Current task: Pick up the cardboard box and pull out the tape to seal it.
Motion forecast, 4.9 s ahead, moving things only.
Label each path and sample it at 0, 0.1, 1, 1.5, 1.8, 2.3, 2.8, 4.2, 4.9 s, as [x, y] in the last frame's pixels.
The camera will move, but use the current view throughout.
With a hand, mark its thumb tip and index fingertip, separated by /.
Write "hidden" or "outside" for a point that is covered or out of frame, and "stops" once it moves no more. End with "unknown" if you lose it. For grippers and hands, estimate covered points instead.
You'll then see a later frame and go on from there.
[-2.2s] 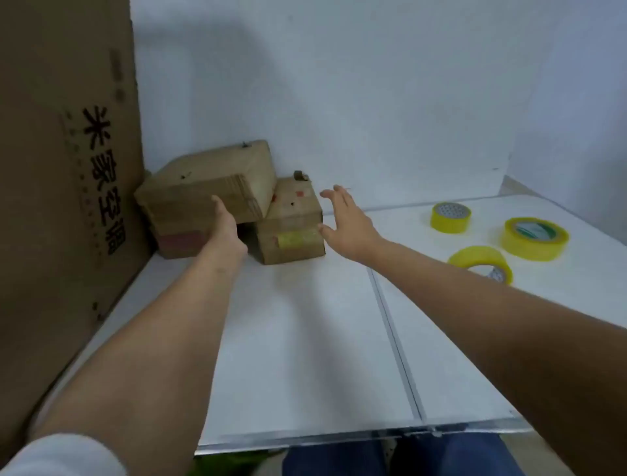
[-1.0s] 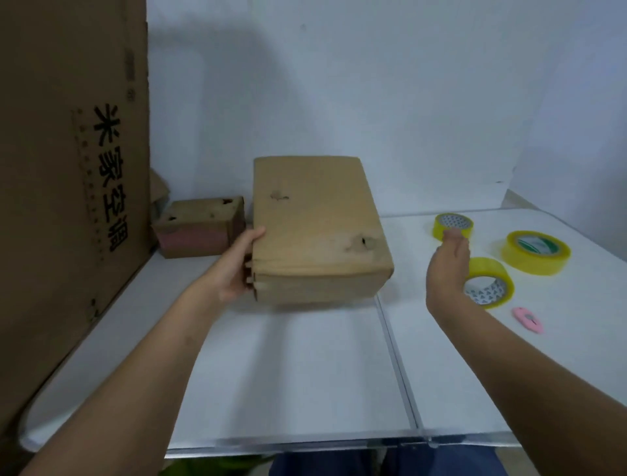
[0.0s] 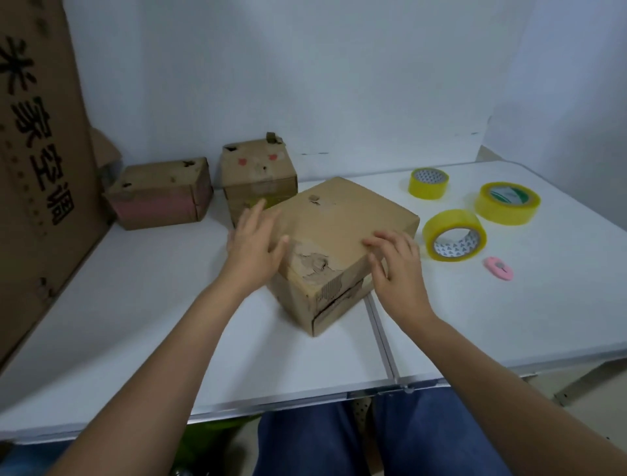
large flat cardboard box: [327, 247] [329, 247] [322, 241] [320, 234] [320, 234] [323, 236] [349, 230] [357, 216] [352, 216]
yellow tape roll with patterned core: [455, 236] [455, 236] [455, 236] [455, 236] [455, 236] [449, 237] [436, 240] [370, 300] [390, 264]
left hand: [289, 235]/[281, 209] [310, 253]/[319, 233] [326, 260]/[328, 255] [333, 251]/[336, 244] [332, 260]/[335, 249] [357, 271]/[339, 233] [361, 267]/[353, 233] [342, 234]/[336, 244] [344, 242]/[334, 211]
right hand: [375, 255]/[365, 244] [375, 258]/[354, 247] [349, 259]/[343, 249] [340, 248]/[341, 248] [340, 249]/[341, 249] [442, 238]/[445, 208] [418, 243]/[436, 226] [365, 258]/[350, 243] [390, 219]/[388, 226]

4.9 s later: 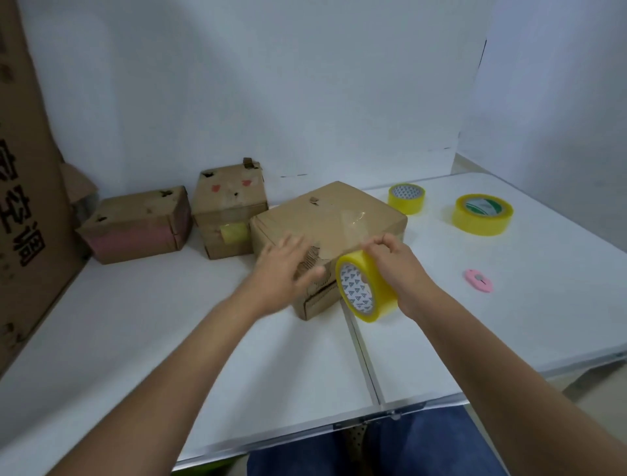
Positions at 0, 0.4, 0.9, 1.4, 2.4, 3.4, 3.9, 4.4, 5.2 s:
large flat cardboard box: [327, 238] [334, 239] [347, 239] stops
yellow tape roll with patterned core: [366, 286] [361, 304] [353, 309] [345, 306] [344, 305] [342, 307] [342, 307] [351, 303] [350, 319]
left hand: [319, 266]/[310, 234] [313, 281]/[317, 250] [320, 230]/[321, 247] [322, 234]/[316, 240] [303, 223]/[297, 226] [283, 217]/[290, 217] [301, 249]/[310, 233] [303, 247]/[310, 232] [327, 247]/[320, 229]
right hand: [363, 241]/[362, 247] [350, 259]/[349, 265] [341, 264]/[345, 272] [338, 272]/[344, 271] [336, 269]/[324, 292] [333, 268]/[328, 289] [333, 267]/[325, 293] [337, 260]/[334, 283] [337, 276]/[330, 303]

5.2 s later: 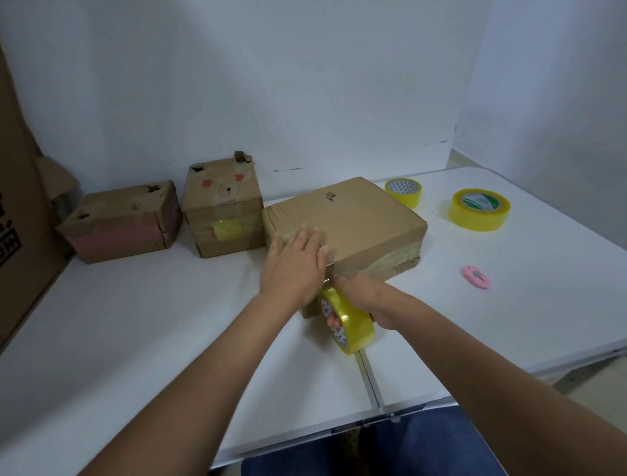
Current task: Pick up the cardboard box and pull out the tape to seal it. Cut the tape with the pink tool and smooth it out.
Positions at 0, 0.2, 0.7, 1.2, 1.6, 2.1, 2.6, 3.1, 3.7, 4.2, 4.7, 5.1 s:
large flat cardboard box: [344, 238] [350, 237] [360, 238] [369, 238] [368, 239] [366, 236] [364, 236] [360, 233] stops
yellow tape roll with patterned core: [347, 319] [350, 316] [346, 314] [342, 311] [344, 313] [344, 312] [325, 307] [316, 308] [316, 317] stops
small pink cutter: [476, 277] [476, 277] [456, 275] [410, 300] [374, 243] [347, 222] [321, 228] [313, 220] [321, 208] [329, 229] [328, 229] [325, 244]
left hand: [323, 245]/[315, 226] [334, 252]/[327, 234] [338, 249]/[334, 231] [341, 250]/[339, 230] [328, 252]/[333, 234] [308, 267]/[316, 290] [330, 279]/[336, 290] [323, 275]/[327, 290] [321, 271]/[326, 285] [313, 279]/[321, 280] stops
right hand: [334, 275]/[326, 303] [359, 259]/[347, 288] [451, 290]/[449, 274] [411, 298]/[415, 306] [359, 227]/[363, 234] [356, 217]/[336, 220] [313, 262]/[312, 236] [305, 256]/[308, 231] [314, 223]/[311, 214] [333, 229]/[337, 233] [334, 231]/[337, 225] [323, 244]/[326, 244]

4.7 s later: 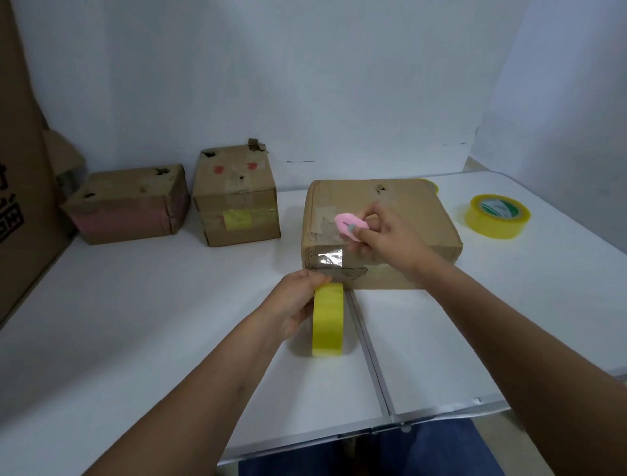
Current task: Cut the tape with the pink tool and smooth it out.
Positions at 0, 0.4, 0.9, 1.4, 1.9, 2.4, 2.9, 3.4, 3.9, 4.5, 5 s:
yellow tape roll with patterned core: [328, 319] [328, 319] [329, 320] [329, 320] [328, 320] [321, 325] [253, 261] stops
small pink cutter: [352, 227] [347, 242] [341, 257] [346, 261] [348, 211] [353, 211] [352, 211] [352, 211] [360, 212] [368, 203] [367, 207]
left hand: [330, 280]/[334, 280] [331, 279]/[337, 280] [333, 279]/[336, 281] [336, 279]/[339, 279] [333, 276]/[336, 277] [315, 287]/[315, 288] [220, 284]/[226, 285] [228, 297]/[216, 281] [335, 253]/[347, 261] [315, 227]/[330, 239] [350, 219]/[342, 203]
right hand: [354, 229]/[357, 223] [341, 241]/[343, 241] [334, 256]/[341, 257] [344, 259]/[346, 261] [342, 232]/[333, 225] [326, 244]/[340, 215] [326, 244]/[340, 211] [327, 244]/[340, 212] [360, 227]/[345, 219] [361, 227]/[350, 207] [361, 228]/[352, 209]

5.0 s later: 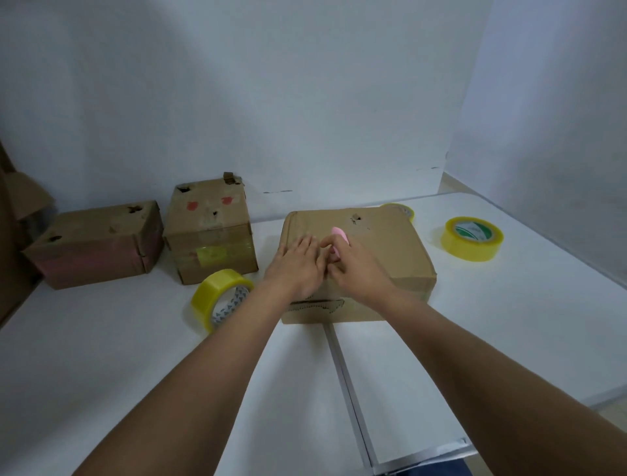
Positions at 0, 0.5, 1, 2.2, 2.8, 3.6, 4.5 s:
large flat cardboard box: [355, 264] [355, 278] [346, 286] [315, 271] [321, 282] [356, 285] [352, 284]
small pink cutter: [340, 240] [374, 236] [432, 243] [389, 272] [404, 265] [375, 271] [380, 259]
left hand: [324, 252]/[316, 235] [311, 300]/[330, 267] [388, 308]/[368, 273] [323, 293]/[350, 285] [367, 326]/[348, 270] [313, 328]/[329, 276] [320, 317]/[326, 270]
right hand: [335, 262]/[326, 242] [374, 240]/[356, 237] [407, 257]/[415, 243] [385, 272]/[370, 266] [394, 270]/[379, 259] [352, 289]/[360, 281] [367, 267]/[357, 268]

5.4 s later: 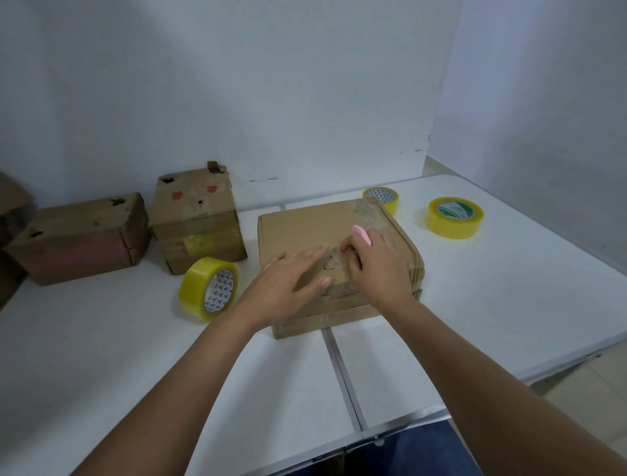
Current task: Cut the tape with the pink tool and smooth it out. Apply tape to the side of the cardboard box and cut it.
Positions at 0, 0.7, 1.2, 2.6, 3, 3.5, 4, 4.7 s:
yellow tape roll with patterned core: [209, 289] [209, 289] [210, 288] [323, 295] [324, 332] [324, 344] [319, 336] [323, 347]
small pink cutter: [362, 236] [333, 298] [312, 344] [330, 373] [330, 373] hidden hidden hidden
left hand: [329, 278]/[329, 244] [272, 264]/[254, 225] [208, 299]/[195, 317] [306, 276]/[319, 243] [313, 275]/[301, 235] [322, 292]/[328, 262] [308, 270]/[302, 257] [307, 263]/[308, 263]
right hand: [354, 251]/[348, 249] [352, 242]/[337, 230] [304, 336]/[305, 330] [326, 231]/[302, 258] [304, 284]/[304, 285] [315, 297]/[295, 291] [310, 294]/[298, 283] [311, 292]/[307, 295]

